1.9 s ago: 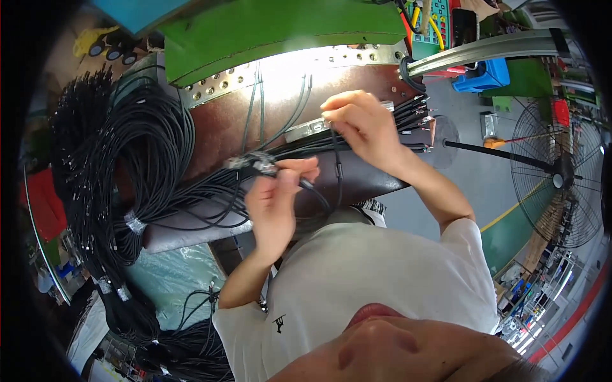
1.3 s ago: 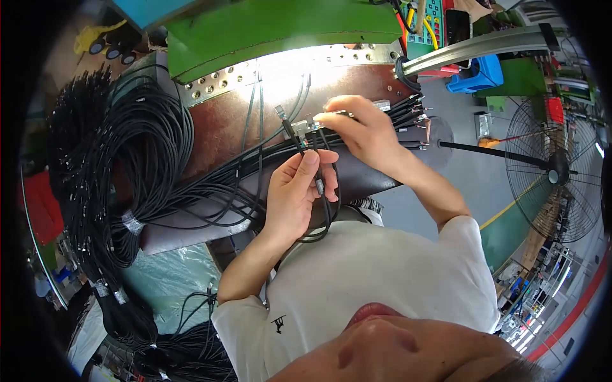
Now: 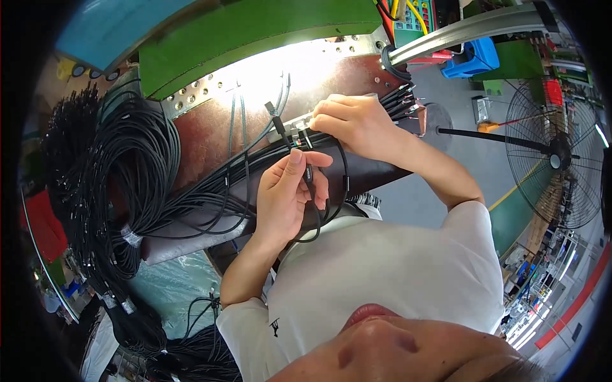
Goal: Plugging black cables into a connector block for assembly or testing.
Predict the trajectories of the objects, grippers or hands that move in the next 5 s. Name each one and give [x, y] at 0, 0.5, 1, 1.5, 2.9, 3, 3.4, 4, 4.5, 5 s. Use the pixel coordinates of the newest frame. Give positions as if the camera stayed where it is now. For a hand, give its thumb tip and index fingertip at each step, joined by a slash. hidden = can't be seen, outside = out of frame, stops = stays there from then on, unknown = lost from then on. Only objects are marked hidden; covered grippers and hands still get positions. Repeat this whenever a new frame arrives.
slotted metal connector bar: [306, 122] [327, 114] [326, 117] [326, 114] [324, 115] [324, 115] [300, 115] hidden hidden hidden
slotted metal connector bar: hidden hidden hidden [252, 28] [272, 42] [281, 66] [290, 80] stops
bunch of black cables: [312, 180] [338, 171] [341, 167] [348, 161] [348, 161] [348, 161] [331, 167] [254, 84] [277, 73] [274, 74]
black comb-shaped plastic runner: hidden hidden hidden hidden [268, 53] [277, 74] [296, 83] stops
left hand: [293, 149]/[328, 162] [237, 178]/[275, 172] [352, 164]/[359, 188] [325, 163]/[321, 149] [111, 178]/[130, 191] [68, 212]/[87, 191] [320, 153]/[334, 162] [239, 24]/[254, 41] [232, 36]/[226, 28] [229, 41]/[214, 33]
right hand: [329, 132]/[320, 125] [354, 109]/[350, 102] [361, 119]/[356, 111] [368, 106]/[366, 97] [288, 60]/[290, 51] [295, 70]/[292, 51] [312, 114]/[305, 100] [282, 7]/[281, 3] [284, 29]/[289, 26] [291, 30]/[295, 27]

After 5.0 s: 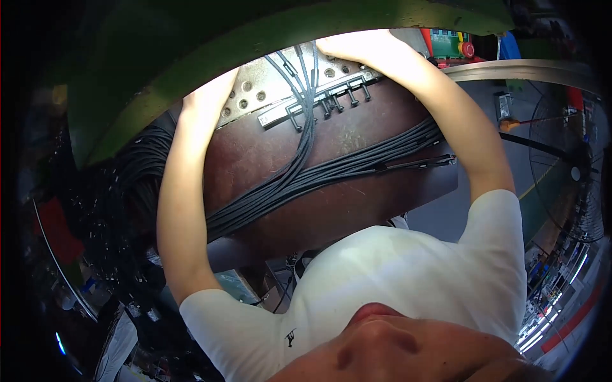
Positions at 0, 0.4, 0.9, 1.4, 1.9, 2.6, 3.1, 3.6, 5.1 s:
slotted metal connector bar: [320, 95] [320, 95] [320, 95] [320, 95] [320, 95] [358, 112] [364, 101] [364, 101] [332, 157]
bunch of black cables: [306, 91] [309, 110] stops
bunch of black cables: hidden hidden hidden hidden hidden hidden [406, 147] [441, 194] [338, 197]
black comb-shaped plastic runner: [329, 100] [329, 100] [329, 100] [329, 100] [329, 100] [396, 114] hidden hidden hidden
left hand: [249, 47]/[230, 38] [249, 50]/[233, 38] [272, 255]/[266, 248] [262, 235]/[257, 229] [308, 260]/[306, 242] [262, 187]/[252, 178] [407, 164]/[386, 169] [456, 222]/[457, 204] [338, 205]/[361, 206]
right hand: [318, 32]/[322, 28] [333, 26]/[332, 21] [435, 178]/[439, 165] [412, 179]/[410, 173] [422, 217]/[422, 210] [416, 118]/[423, 106] [406, 188]/[405, 179] [396, 145]/[398, 124] [346, 158]/[339, 149]

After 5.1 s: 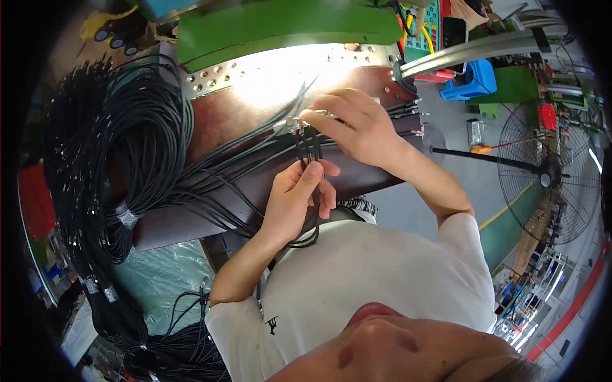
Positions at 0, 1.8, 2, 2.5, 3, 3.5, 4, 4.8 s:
slotted metal connector bar: hidden hidden hidden [271, 28] [266, 28] [306, 72] stops
slotted metal connector bar: [311, 118] [333, 113] [333, 112] [335, 112] [335, 112] [326, 120] hidden hidden
bunch of black cables: [292, 107] [292, 107] [292, 107] [305, 72] [290, 81] hidden hidden hidden
bunch of black cables: [312, 167] [335, 165] [335, 166] [335, 168] [335, 168] [335, 178] [277, 84] [289, 72]
left hand: [313, 161]/[333, 171] [301, 130]/[305, 124] [302, 131]/[305, 123] [313, 31]/[329, 38] [300, 74]/[317, 95] [193, 136]/[227, 152] [265, 9]/[282, 16] [260, 31]/[251, 24]
right hand: [322, 126]/[317, 113] [359, 114]/[358, 108] [358, 116]/[358, 110] [338, 21]/[334, 25] [296, 45]/[290, 37] [338, 129]/[333, 112] [319, 17]/[314, 10] [315, 28]/[312, 20]

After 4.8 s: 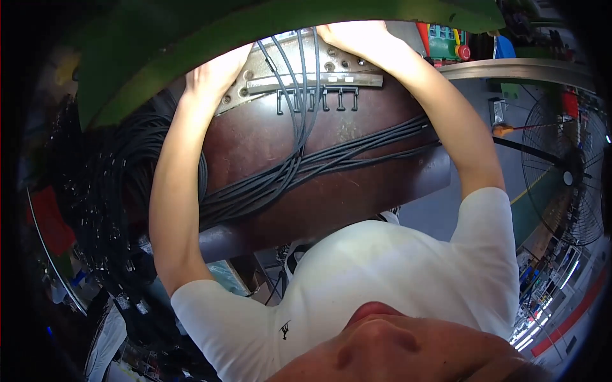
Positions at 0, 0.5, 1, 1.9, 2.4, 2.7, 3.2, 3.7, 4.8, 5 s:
slotted metal connector bar: [314, 81] [314, 81] [314, 81] [314, 81] [314, 81] [314, 81] [314, 81] [343, 134] [337, 147] [331, 147]
bunch of black cables: [298, 86] [272, 152] stops
bunch of black cables: hidden hidden hidden hidden [351, 138] [344, 136] [416, 139] [334, 177] [331, 190] [330, 189]
black comb-shaped plastic runner: [318, 97] [318, 97] [318, 97] [318, 97] [452, 109] hidden hidden hidden hidden hidden
left hand: [256, 35]/[244, 27] [261, 199]/[260, 168] [256, 234]/[252, 227] [368, 228]/[380, 195] [258, 186]/[250, 176] [250, 184]/[246, 180] [441, 162]/[438, 173] [342, 187]/[359, 182] [329, 201]/[352, 200] [329, 201]/[351, 200]
right hand: [324, 28]/[318, 16] [445, 106]/[443, 87] [408, 184]/[408, 176] [363, 142]/[362, 117] [449, 119]/[458, 112] [454, 163]/[459, 156] [421, 148]/[419, 132] [354, 127]/[357, 114] [345, 144]/[342, 144] [343, 140]/[339, 138]

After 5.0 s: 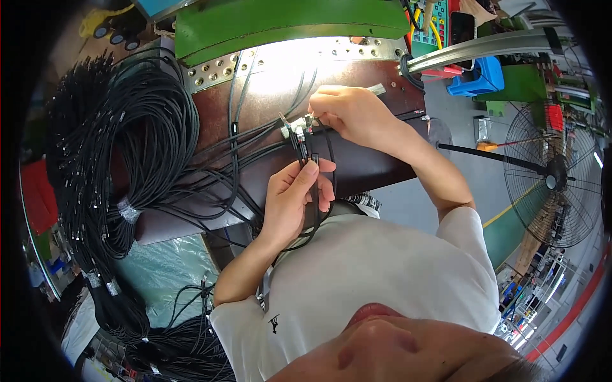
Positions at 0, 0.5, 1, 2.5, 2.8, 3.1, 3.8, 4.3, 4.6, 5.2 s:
slotted metal connector bar: [316, 117] [307, 126] [319, 122] [326, 118] [329, 115] [332, 117] [330, 119] [329, 122] stops
slotted metal connector bar: hidden hidden hidden hidden hidden hidden hidden [278, 20] [276, 24] [303, 79]
bunch of black cables: [260, 122] [260, 122] [260, 122] [260, 122] [260, 122] [260, 122] [260, 122] [306, 55] [278, 77] hidden
bunch of black cables: [312, 170] [311, 170] [314, 171] [325, 161] [346, 159] [347, 163] [344, 164] [340, 167] [340, 167] [331, 186]
left hand: [310, 163]/[331, 168] [309, 158]/[330, 164] [294, 156]/[319, 146] [315, 151]/[335, 160] [350, 157]/[367, 178] [287, 131]/[301, 129] [281, 113]/[288, 86] [308, 14]/[326, 23] [287, 48]/[305, 60] [205, 144]/[204, 134]
right hand: [326, 116]/[323, 111] [325, 132]/[320, 125] [332, 122]/[335, 114] [350, 117]/[347, 110] [360, 123]/[360, 114] [367, 111]/[366, 101] [369, 119]/[364, 112] outside [315, 11]/[316, 6] [331, 146]/[340, 135]

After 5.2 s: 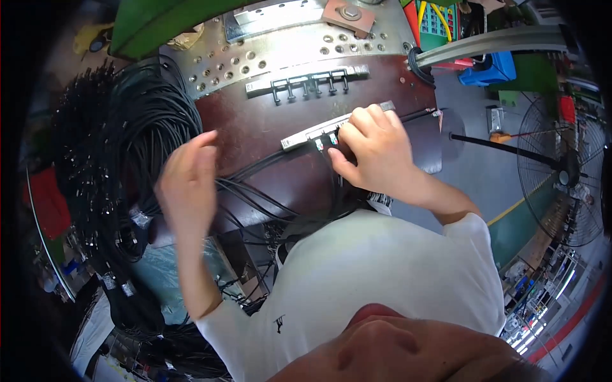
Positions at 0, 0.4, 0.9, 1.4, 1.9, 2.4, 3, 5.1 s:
slotted metal connector bar: [335, 125] [328, 126] [272, 21] [279, 26] hidden hidden hidden hidden
bunch of black cables: [337, 189] [334, 183] [290, 86] [294, 73] [296, 76] [291, 87] stops
left hand: [205, 156]/[204, 145] [291, 145]/[286, 133] [292, 59]/[310, 73] [235, 15]/[242, 17] [251, 21]/[241, 16] [249, 27]/[234, 18] [261, 246]/[259, 238] outside
right hand: [335, 147]/[345, 135] [339, 135]/[345, 130] [292, 32]/[281, 18] [297, 15]/[290, 1] [302, 22]/[298, 8] [320, 22]/[317, 8] [446, 147]/[448, 133] [404, 76]/[400, 68]

